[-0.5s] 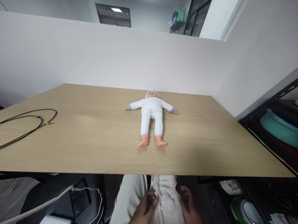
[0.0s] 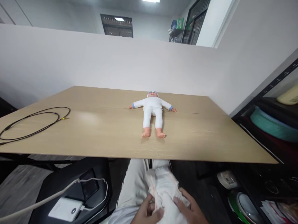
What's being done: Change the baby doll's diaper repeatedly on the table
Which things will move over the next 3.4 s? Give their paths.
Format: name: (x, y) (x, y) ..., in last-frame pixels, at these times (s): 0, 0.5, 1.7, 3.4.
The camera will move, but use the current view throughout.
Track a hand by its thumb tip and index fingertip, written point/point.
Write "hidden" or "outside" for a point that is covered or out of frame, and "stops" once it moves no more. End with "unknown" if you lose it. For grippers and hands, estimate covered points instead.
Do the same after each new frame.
baby doll in white outfit: (153, 108) (153, 108) (153, 108) (151, 101)
white diaper with orange print: (166, 194) (156, 166) (152, 152) hidden
left hand: (161, 206)/(162, 196) (149, 167)/(149, 165) (143, 133)/(156, 128) (155, 106)/(161, 103)

